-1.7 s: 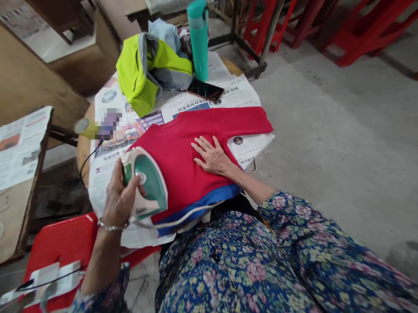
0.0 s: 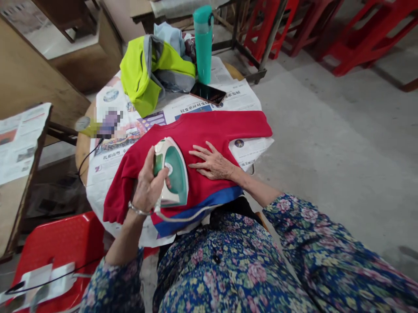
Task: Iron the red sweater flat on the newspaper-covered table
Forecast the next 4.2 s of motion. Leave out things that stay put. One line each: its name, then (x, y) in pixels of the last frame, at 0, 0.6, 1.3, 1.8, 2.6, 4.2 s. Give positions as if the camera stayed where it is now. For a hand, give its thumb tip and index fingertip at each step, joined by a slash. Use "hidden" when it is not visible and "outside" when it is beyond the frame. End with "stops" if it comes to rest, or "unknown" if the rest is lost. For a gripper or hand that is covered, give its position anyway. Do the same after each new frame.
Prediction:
green and white iron: (171, 173) (155, 190) (159, 166) (154, 175) (144, 189) (155, 158)
left hand: (168, 167)/(154, 146) (152, 187)/(134, 166) (157, 158)/(145, 140) unknown
right hand: (197, 169)/(187, 168) (194, 164)/(187, 156) (195, 163)/(186, 156) (195, 163)/(186, 156) (195, 163)/(186, 156) (135, 152)/(137, 147)

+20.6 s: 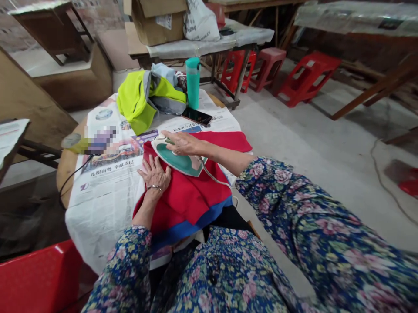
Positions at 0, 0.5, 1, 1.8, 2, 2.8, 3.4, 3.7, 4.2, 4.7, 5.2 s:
green and white iron: (179, 155) (225, 150) (247, 144) (247, 173) (227, 182) (231, 186) (198, 183) (234, 187) (256, 190) (256, 188) (198, 172)
red sweater with blue hem: (185, 186) (185, 186) (185, 186) (185, 186) (185, 186) (185, 186) (187, 163) (184, 170) (179, 164) (188, 176) (168, 188)
right hand: (169, 148)/(161, 139) (218, 134)/(218, 132) (239, 131)/(236, 129) (240, 163)/(234, 148) (224, 177)/(217, 158) (230, 184)/(222, 164) (197, 188)/(187, 170) (236, 181)/(230, 165) (260, 181)/(255, 167) (258, 180)/(254, 164) (198, 173)/(188, 152)

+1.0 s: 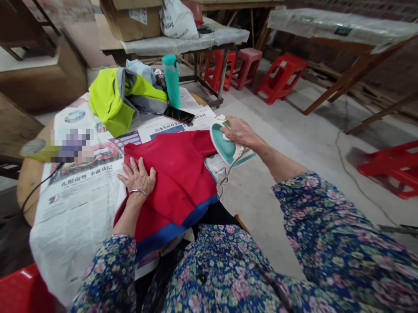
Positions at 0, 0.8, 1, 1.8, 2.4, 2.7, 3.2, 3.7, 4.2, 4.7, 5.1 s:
green and white iron: (229, 142) (230, 170) (211, 181) (215, 184) (182, 184) (218, 184) (239, 186) (239, 184) (180, 173) (166, 184) (154, 193)
red sweater with blue hem: (172, 178) (172, 178) (172, 178) (172, 178) (169, 165) (167, 172) (163, 167) (169, 178) (149, 193) (155, 193) (154, 210)
right hand: (220, 129)/(218, 128) (222, 160)/(216, 146) (207, 176)/(200, 157) (214, 182)/(205, 163) (181, 189)/(171, 172) (219, 179)/(213, 163) (241, 177)/(237, 164) (239, 176)/(236, 161) (180, 174)/(169, 153) unknown

